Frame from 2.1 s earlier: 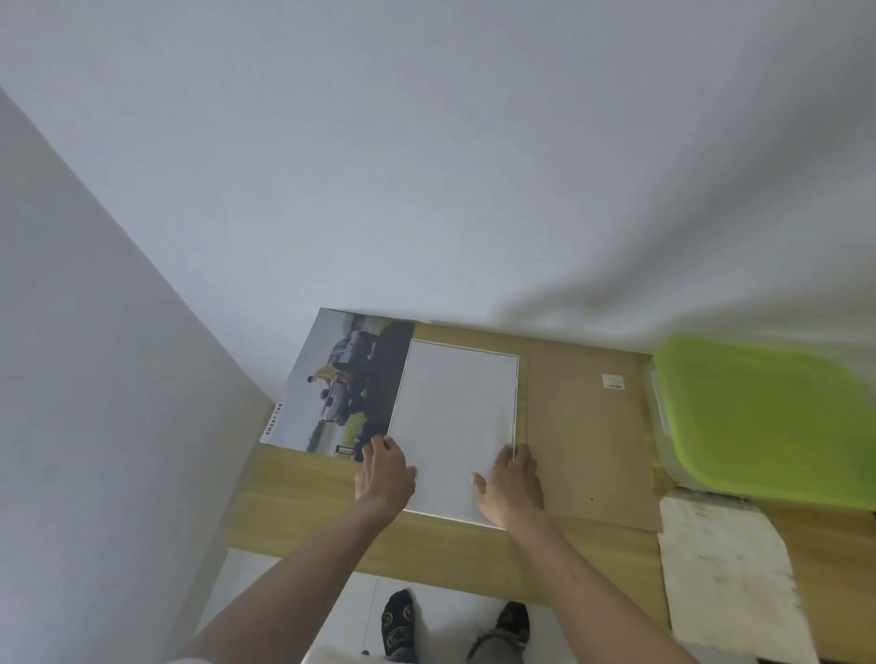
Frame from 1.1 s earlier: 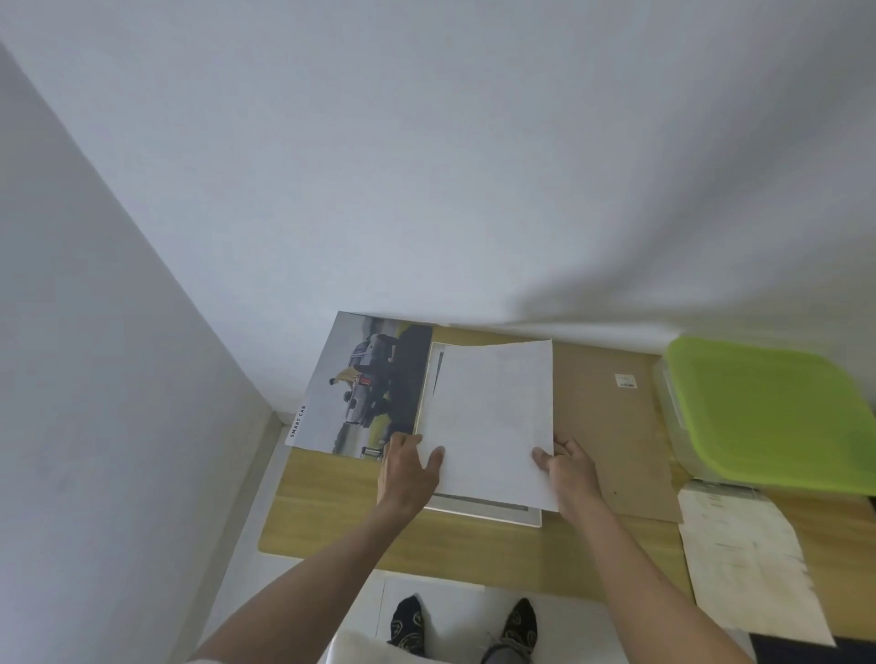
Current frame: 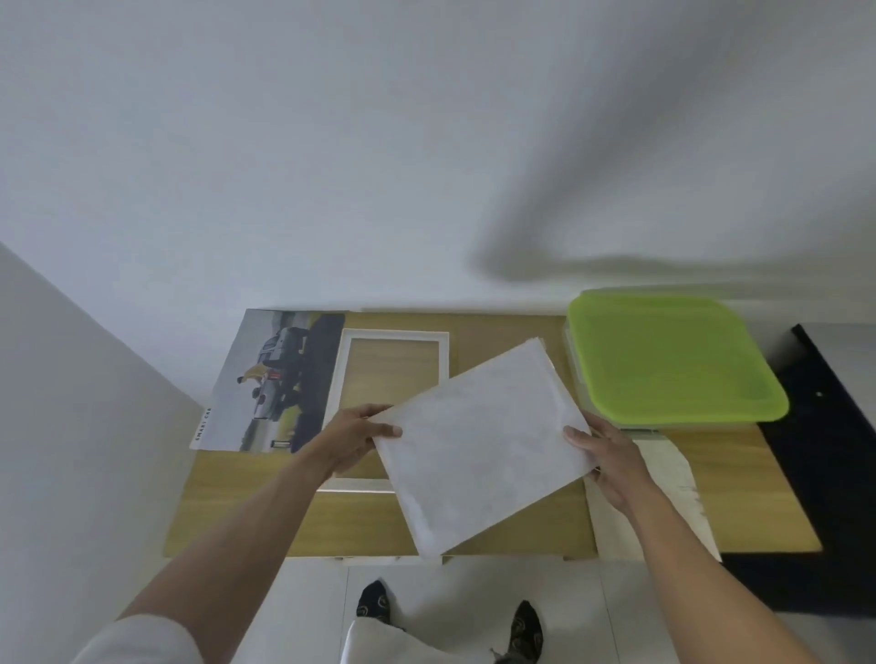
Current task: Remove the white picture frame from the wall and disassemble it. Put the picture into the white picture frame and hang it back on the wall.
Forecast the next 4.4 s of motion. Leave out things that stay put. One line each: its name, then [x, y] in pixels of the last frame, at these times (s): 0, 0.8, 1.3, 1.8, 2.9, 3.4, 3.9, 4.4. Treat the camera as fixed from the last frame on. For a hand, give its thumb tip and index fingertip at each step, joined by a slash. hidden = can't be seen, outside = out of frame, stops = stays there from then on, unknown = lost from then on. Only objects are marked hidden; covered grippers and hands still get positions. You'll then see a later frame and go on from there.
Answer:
white paper sheet: [482, 445] [647, 501] [662, 498] [654, 495] [685, 494] stops
large double-sided car picture: [270, 379] [270, 379] [270, 379] [270, 379] [270, 379] [270, 379] [265, 374] [248, 354]
left hand: [402, 436]/[400, 417] [588, 465]/[577, 457] [622, 473]/[590, 426] [643, 515]/[629, 470] [374, 403]/[360, 387] [235, 416]/[204, 405] [198, 418]/[198, 407] [185, 420]/[179, 410]
right hand: [562, 435]/[571, 415] [754, 523]/[748, 514] [763, 519]/[780, 510] [721, 510]/[722, 472] [439, 419]/[443, 394] [288, 438]/[293, 404] [283, 424]/[290, 413] [308, 365]/[317, 356]

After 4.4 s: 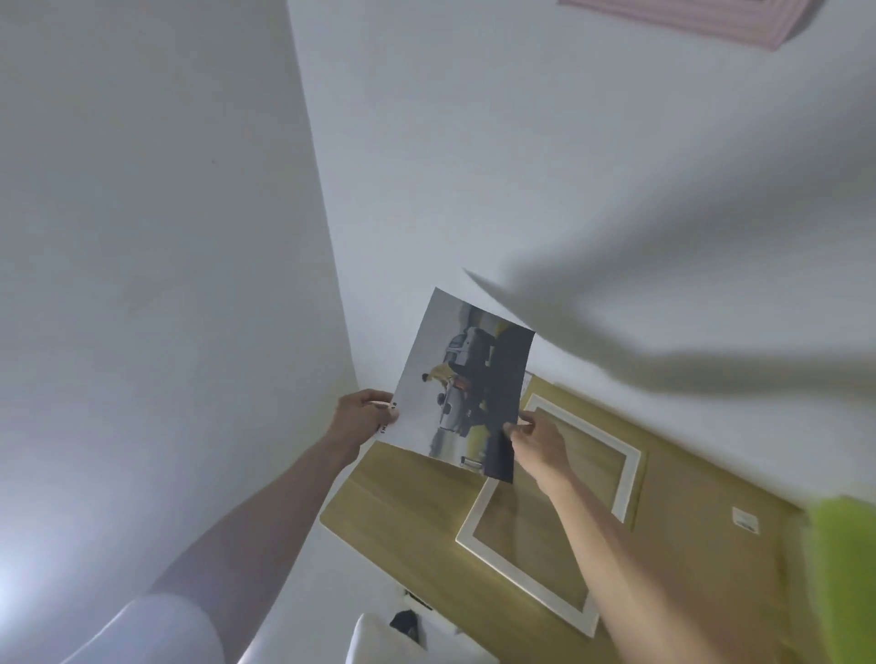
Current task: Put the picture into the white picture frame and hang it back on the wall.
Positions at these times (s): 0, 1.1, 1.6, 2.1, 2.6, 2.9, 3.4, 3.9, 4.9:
large double-sided car picture: [458, 383] [553, 502] [554, 501] [553, 501] [554, 499] [554, 499] [570, 503] stops
large brown backing board: [712, 555] [712, 555] [712, 555] [712, 555] [712, 555] [712, 555] [712, 555] [705, 562] [571, 480]
left hand: [396, 419]/[394, 407] [487, 511]/[486, 487] [474, 522]/[483, 495] [495, 524]/[512, 469] [509, 497]/[520, 452] [504, 496]/[516, 458] [593, 487]/[586, 468] [676, 569]/[647, 536] [515, 493]/[521, 427]
right hand: [509, 423]/[516, 415] [611, 556]/[619, 539] [602, 575]/[620, 539] [598, 548]/[618, 515] [596, 526]/[623, 490] [590, 527]/[621, 494] [673, 539]/[696, 525] [748, 628]/[776, 620] [595, 552]/[631, 520]

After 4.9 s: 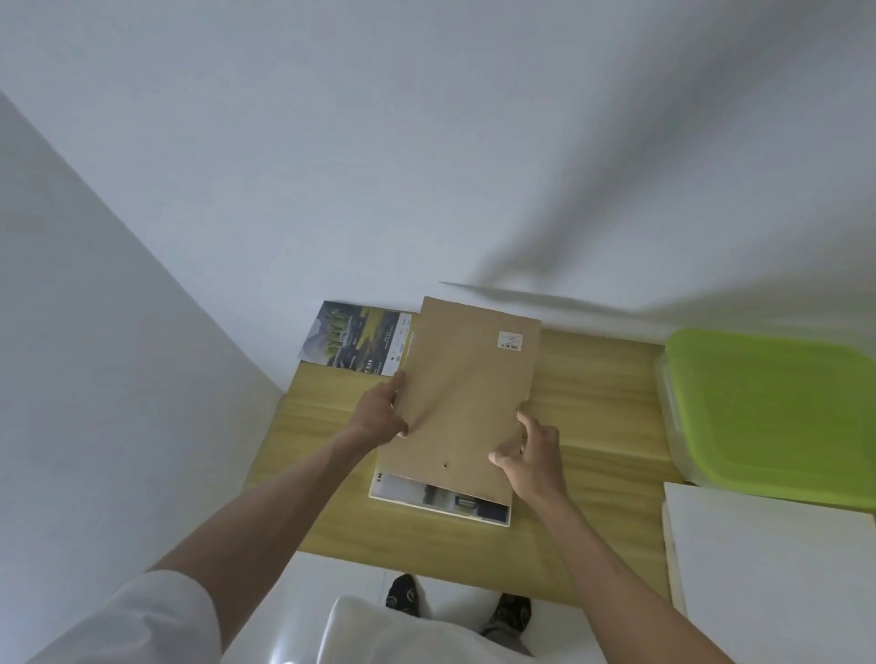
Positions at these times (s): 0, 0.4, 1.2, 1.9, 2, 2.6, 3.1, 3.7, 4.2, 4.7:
large white picture frame: [449, 431] [449, 431] [449, 431] [449, 431] [449, 431] [451, 440] [479, 440] [513, 446] [588, 395] [687, 131]
large double-sided car picture: [441, 498] hidden hidden hidden hidden hidden hidden hidden [595, 407] [697, 130]
large brown backing board: [460, 400] [452, 419] [451, 431] [453, 427] [452, 428] [451, 440] [478, 441] hidden hidden hidden
left hand: [406, 433]/[399, 370] [384, 459]/[392, 399] [388, 462]/[410, 384] [395, 419]/[417, 363] [393, 432]/[417, 363] [412, 428]/[401, 400] [417, 424]/[410, 404] [515, 471]/[516, 435] [578, 379]/[491, 294] outside
right hand: [491, 455]/[518, 414] [485, 478]/[512, 435] [484, 484]/[505, 397] [487, 484]/[497, 388] [487, 482]/[496, 386] [491, 450]/[501, 447] [537, 458]/[547, 426] [532, 392]/[552, 378] [794, 327]/[805, 267] outside

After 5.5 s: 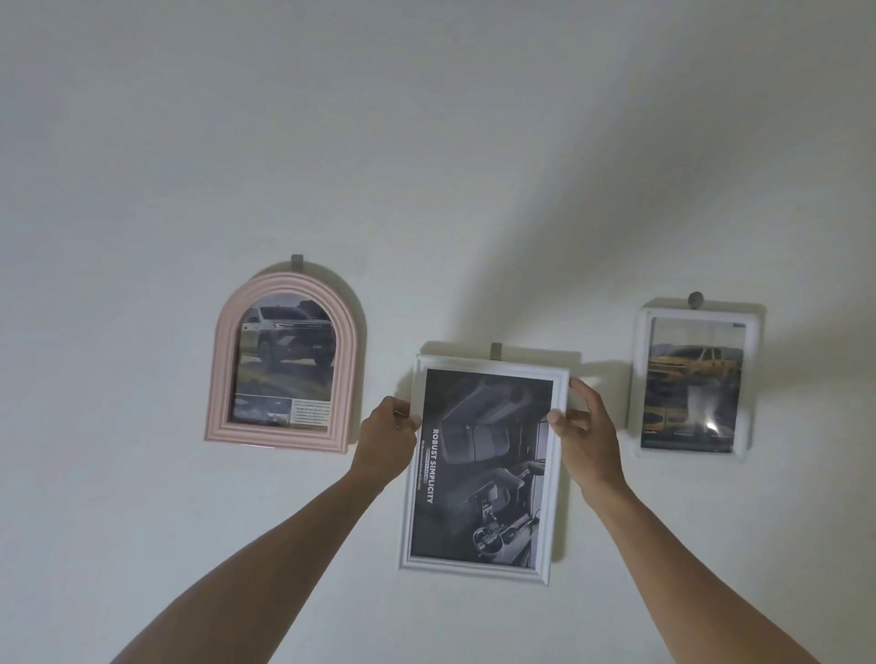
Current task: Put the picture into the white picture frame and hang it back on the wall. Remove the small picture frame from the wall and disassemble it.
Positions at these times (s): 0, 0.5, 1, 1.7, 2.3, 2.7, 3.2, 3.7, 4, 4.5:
small white picture frame: [693, 383] [693, 383] [693, 383] [693, 383] [696, 385] [711, 395] [672, 607] outside outside outside
small yellow truck picture with safety text on back: [693, 385] [693, 385] [693, 385] [693, 385] [691, 385] [704, 395] [662, 604] outside outside hidden
left hand: [412, 418]/[409, 411] [412, 416]/[409, 408] [417, 415]/[403, 401] [615, 384]/[590, 353] [646, 395]/[642, 386] [661, 406]/[656, 398] [623, 608]/[607, 607] outside outside outside
right hand: [553, 410]/[565, 383] [550, 418]/[560, 397] [549, 430]/[570, 403] [733, 376]/[768, 352] [741, 401]/[744, 382] [765, 407]/[763, 385] [732, 616]/[719, 584] outside outside outside

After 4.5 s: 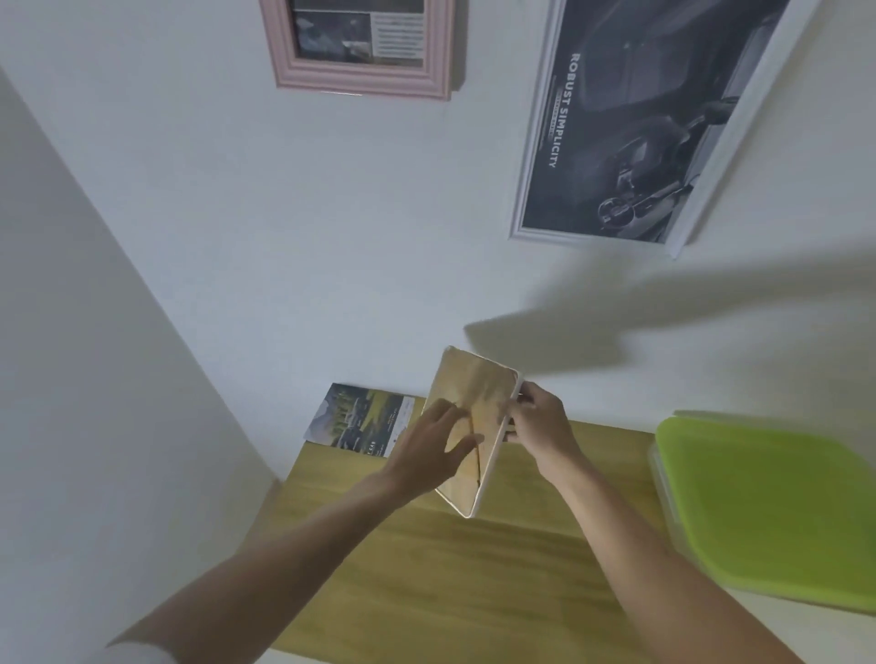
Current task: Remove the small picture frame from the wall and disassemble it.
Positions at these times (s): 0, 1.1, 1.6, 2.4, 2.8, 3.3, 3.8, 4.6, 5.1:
small white picture frame: [468, 429] [455, 479] [449, 489] [450, 510] stops
small brown backing with stand: [471, 427] [457, 480] [450, 489] [451, 506] [469, 494] [585, 509] [595, 505] stops
small yellow truck picture with safety text on back: hidden hidden hidden hidden [427, 522] [427, 522] [427, 522] [427, 522] [457, 511]
left hand: [479, 434]/[467, 413] [437, 447]/[428, 400] [432, 449]/[414, 440] [422, 477]/[412, 460] [441, 473]/[436, 438] [561, 519]/[542, 463] [585, 540]/[561, 501] [444, 541]/[412, 474] [432, 546]/[408, 481]
right hand: [505, 404]/[497, 399] [502, 454]/[517, 430] [495, 459]/[496, 460] [490, 495]/[497, 488] [508, 488]/[522, 467] [612, 527]/[617, 497] [613, 536]/[627, 521] [487, 528]/[500, 499] [462, 518]/[484, 503]

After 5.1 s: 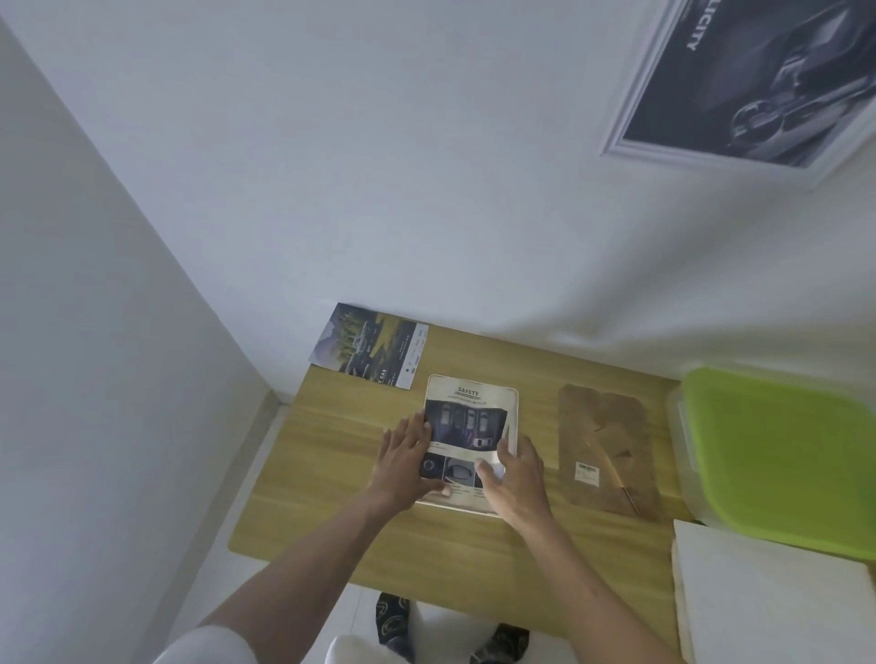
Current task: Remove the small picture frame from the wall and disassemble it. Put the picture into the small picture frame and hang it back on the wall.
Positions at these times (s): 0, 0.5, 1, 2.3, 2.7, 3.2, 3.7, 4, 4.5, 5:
small yellow truck picture with safety text on back: [467, 442] [473, 442] [522, 465] [692, 596] [700, 564] [700, 564] [700, 564] hidden hidden hidden
small car and landscape picture: [370, 345] [370, 345] [370, 345] [370, 345] [370, 345] [370, 345] [370, 345] [374, 345] [375, 350] [385, 353]
left hand: [447, 480]/[424, 415] [452, 465]/[414, 411] [491, 468]/[489, 465] [681, 618]/[685, 604] [691, 609]/[675, 571] [523, 473]/[503, 453] [377, 398]/[365, 373] [353, 375]/[347, 343] [345, 381]/[344, 366] [359, 362]/[360, 363]
right hand: [482, 458]/[502, 441] [513, 452]/[513, 425] [567, 489]/[579, 459] [770, 640]/[776, 607] [745, 621]/[750, 599] [581, 483]/[581, 462] [430, 400]/[435, 377] [388, 379]/[397, 348] [391, 400]/[392, 394] [394, 372]/[389, 360]

